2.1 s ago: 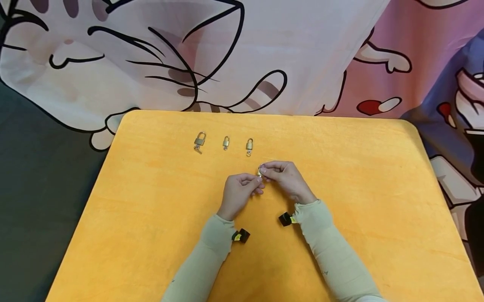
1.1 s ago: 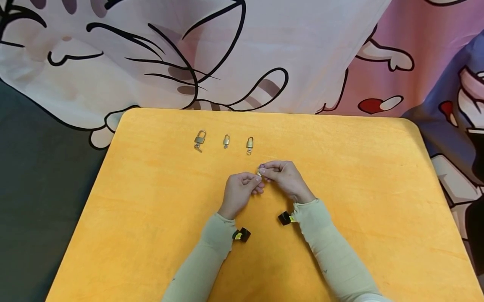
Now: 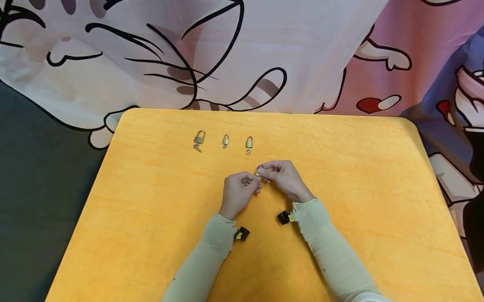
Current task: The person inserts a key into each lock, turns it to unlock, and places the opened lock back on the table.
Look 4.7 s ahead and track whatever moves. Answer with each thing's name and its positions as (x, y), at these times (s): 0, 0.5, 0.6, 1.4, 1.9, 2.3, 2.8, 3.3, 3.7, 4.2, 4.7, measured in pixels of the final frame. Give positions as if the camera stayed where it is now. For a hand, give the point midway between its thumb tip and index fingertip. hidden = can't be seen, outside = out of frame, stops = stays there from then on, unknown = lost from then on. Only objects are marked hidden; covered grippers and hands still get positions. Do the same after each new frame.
small brass padlock: (259, 170) (260, 171) (260, 171) (258, 171) (257, 171) (257, 171) (257, 171) (256, 171) (257, 170) (267, 156) (270, 147)
small silver key: hidden hidden hidden hidden hidden hidden hidden hidden hidden (265, 163) (269, 155)
right hand: (257, 170) (257, 170) (257, 170) (256, 171) (257, 171) (258, 172) (257, 172) (257, 172) (259, 170) (268, 156) (271, 146)

